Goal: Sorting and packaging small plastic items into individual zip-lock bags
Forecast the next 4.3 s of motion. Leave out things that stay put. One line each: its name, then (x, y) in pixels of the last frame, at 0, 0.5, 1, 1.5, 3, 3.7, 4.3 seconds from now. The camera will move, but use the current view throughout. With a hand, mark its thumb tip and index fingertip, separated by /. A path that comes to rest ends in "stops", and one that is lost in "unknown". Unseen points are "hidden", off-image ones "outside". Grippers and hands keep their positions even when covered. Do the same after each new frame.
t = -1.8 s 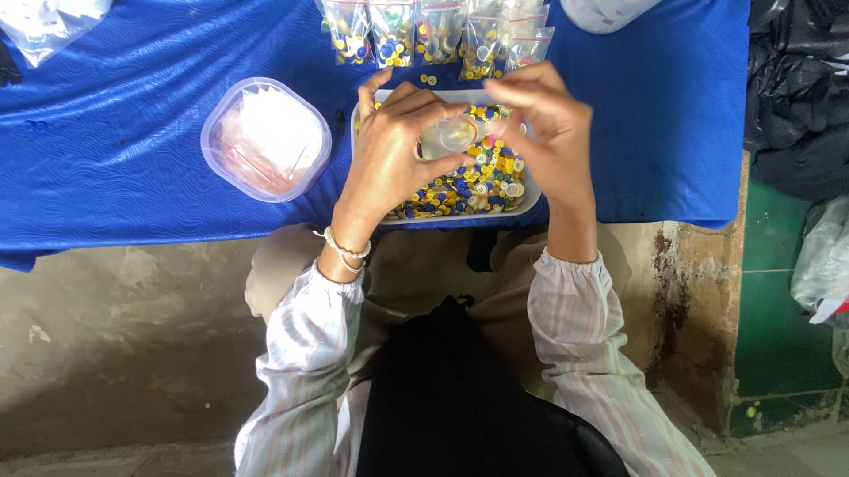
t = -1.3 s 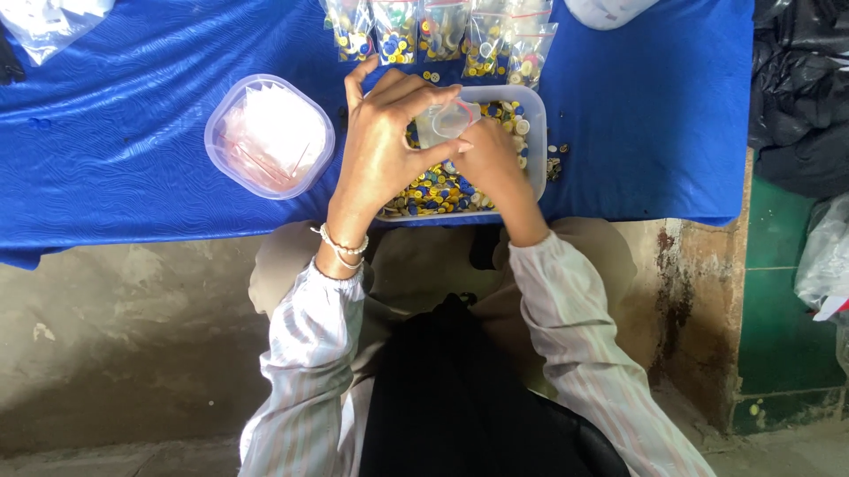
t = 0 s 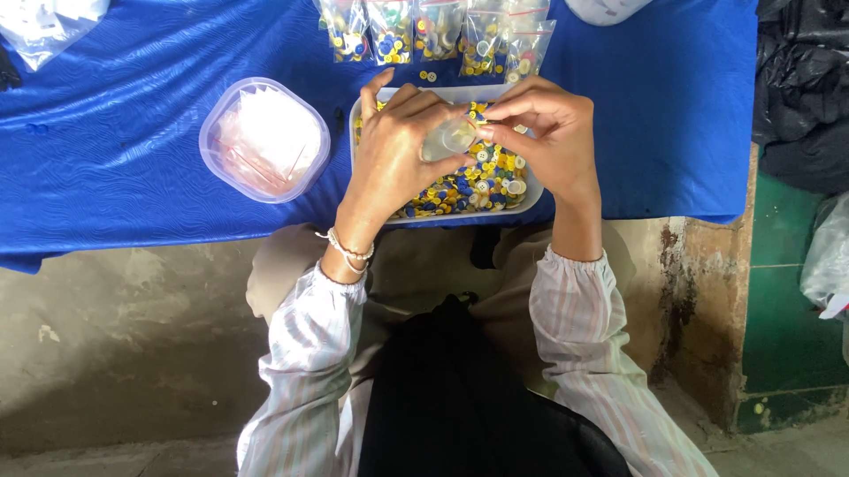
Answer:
small clear zip-lock bag: (450, 138) (447, 139) (447, 137) (438, 112) (454, 140) stops
left hand: (475, 164)/(464, 115) (472, 161)/(463, 113) (474, 161)/(464, 110) (467, 124)/(446, 83) (474, 160)/(468, 119) (476, 165)/(470, 127) (475, 166)/(468, 127)
right hand: (478, 127)/(483, 110) (464, 131)/(472, 116) (487, 119)/(479, 112) (448, 162)/(442, 174) (476, 143)/(482, 138) (473, 147)/(478, 133) (472, 136)/(472, 118)

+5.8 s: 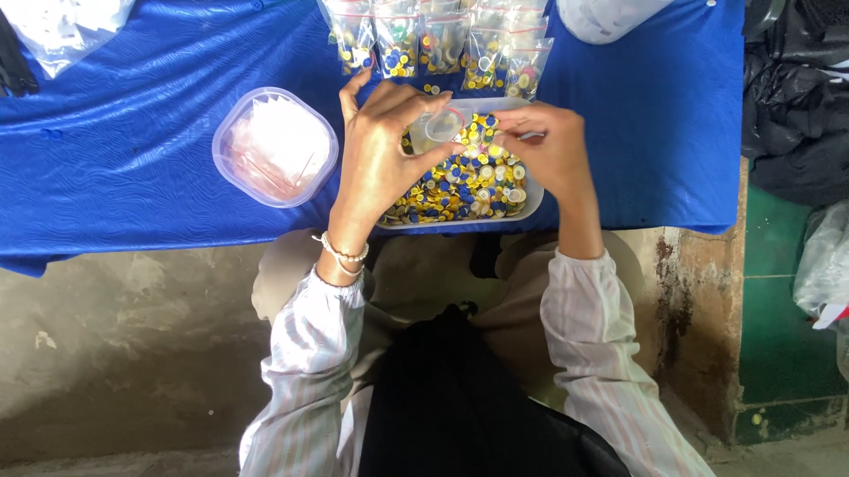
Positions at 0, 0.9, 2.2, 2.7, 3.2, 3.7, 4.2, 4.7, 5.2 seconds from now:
small clear zip-lock bag: (442, 127) (456, 145) (455, 143) (456, 140) (452, 133) (450, 132) (444, 136) (450, 141) (451, 142)
pinch of white buttons: hidden (496, 123) (481, 130) hidden hidden hidden hidden hidden hidden
pinch of blue and white buttons: hidden hidden hidden hidden hidden hidden (498, 117) (480, 132) (485, 129)
left hand: (465, 146)/(450, 101) (482, 167)/(473, 125) (484, 162)/(472, 122) (484, 163)/(471, 119) (478, 155)/(463, 107) (474, 152)/(461, 106) (466, 153)/(458, 117) (477, 162)/(466, 123) (477, 164)/(467, 121)
right hand: (492, 138)/(493, 114) (495, 114)/(508, 101) (479, 124)/(495, 120) (490, 117)/(495, 111) (465, 153)/(471, 169) (441, 159)/(441, 151) (494, 114)/(500, 107) (480, 134)/(482, 118) (475, 131)/(485, 106)

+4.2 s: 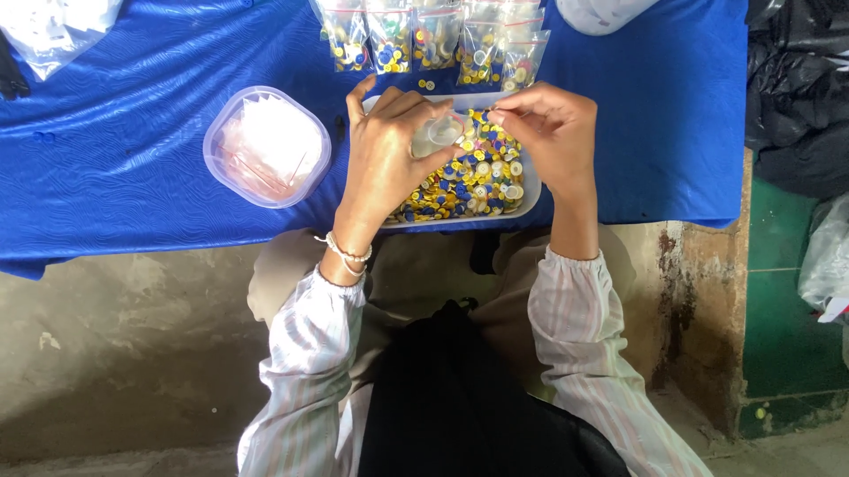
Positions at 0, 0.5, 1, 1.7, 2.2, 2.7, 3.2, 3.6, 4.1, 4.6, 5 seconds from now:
small clear zip-lock bag: (438, 134) (445, 139) (445, 140) (441, 129) (439, 120) (432, 120) (444, 130) (445, 130) (427, 102) stops
pinch of blue and white buttons: (494, 114) (474, 129) (479, 126) hidden hidden hidden hidden hidden hidden hidden hidden
left hand: (461, 151)/(452, 114) (472, 159)/(461, 120) (473, 162)/(461, 118) (465, 147)/(452, 109) (467, 130)/(447, 93) (461, 134)/(440, 91) (469, 142)/(456, 105) (468, 148)/(458, 108) (454, 116)/(430, 90) (457, 119)/(433, 82) (459, 120)/(431, 83)
right hand: (489, 110)/(494, 103) (474, 131)/(476, 115) (469, 128)/(478, 102) (482, 113)/(477, 106) (421, 178)/(432, 183) (474, 110)/(474, 109) (471, 121)/(478, 100) (479, 113)/(467, 99) (457, 142)/(449, 145) (399, 199)/(406, 184) (418, 169)/(418, 185)

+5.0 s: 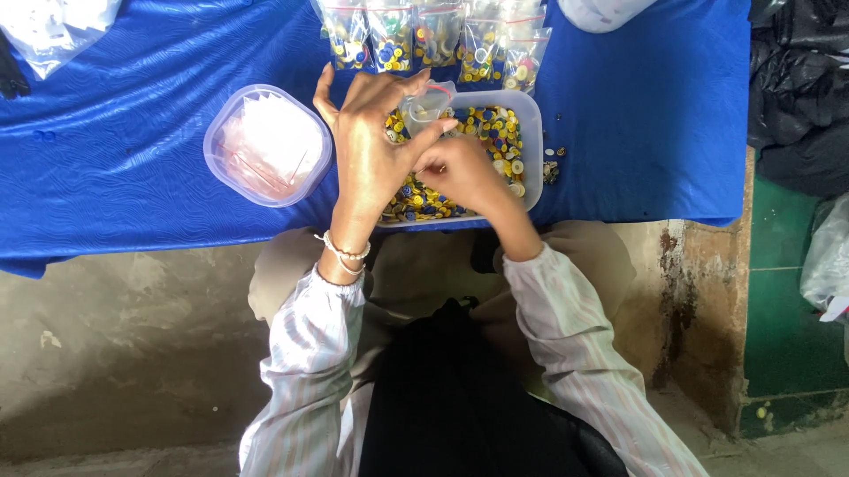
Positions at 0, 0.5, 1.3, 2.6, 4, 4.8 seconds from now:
small clear zip-lock bag: (428, 105) (436, 125) (446, 137) (448, 140) (429, 116) (429, 112)
pinch of blue and yellow buttons: hidden (484, 132) (479, 129) (467, 133) hidden hidden
left hand: (458, 119)/(430, 81) (462, 140)/(445, 104) (469, 158)/(459, 117) (476, 162)/(463, 120) (458, 132)/(437, 91) (455, 125)/(434, 88)
right hand: (418, 167)/(417, 183) (479, 123)/(482, 113) (479, 122)/(479, 111) (470, 121)/(473, 115) (472, 119)/(468, 121) (433, 157)/(431, 163)

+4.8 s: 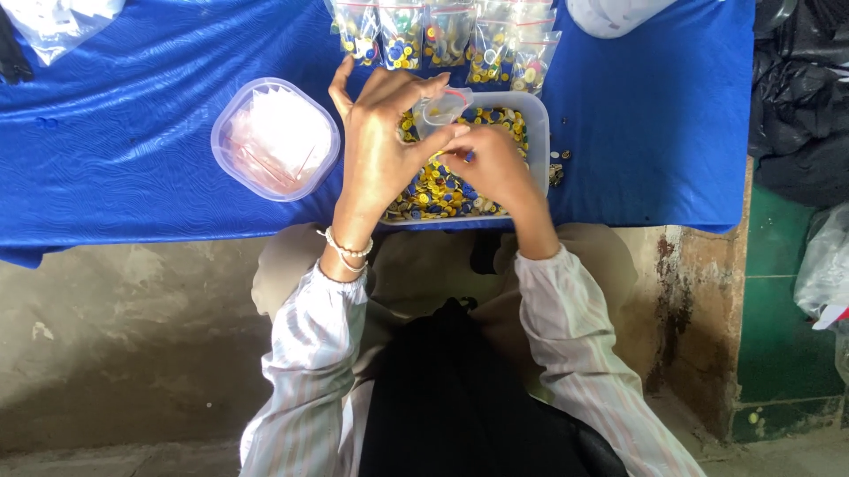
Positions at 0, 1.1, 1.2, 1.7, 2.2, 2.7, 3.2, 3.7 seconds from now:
small clear zip-lock bag: (443, 109) (455, 136) (457, 137) (461, 143) (459, 143) (459, 142) (458, 142) (452, 121)
left hand: (468, 123)/(448, 85) (476, 154)/(468, 114) (478, 159)/(470, 117) (485, 164)/(479, 133) (484, 164)/(475, 126) (485, 163)/(476, 126) (483, 159)/(475, 127) (478, 134)/(464, 97)
right hand: (441, 155)/(439, 161) (488, 128)/(494, 117) (491, 124)/(496, 116) (493, 115)/(500, 107) (495, 120)/(500, 111) (488, 123)/(492, 114) (479, 134)/(485, 120) (465, 159)/(461, 168)

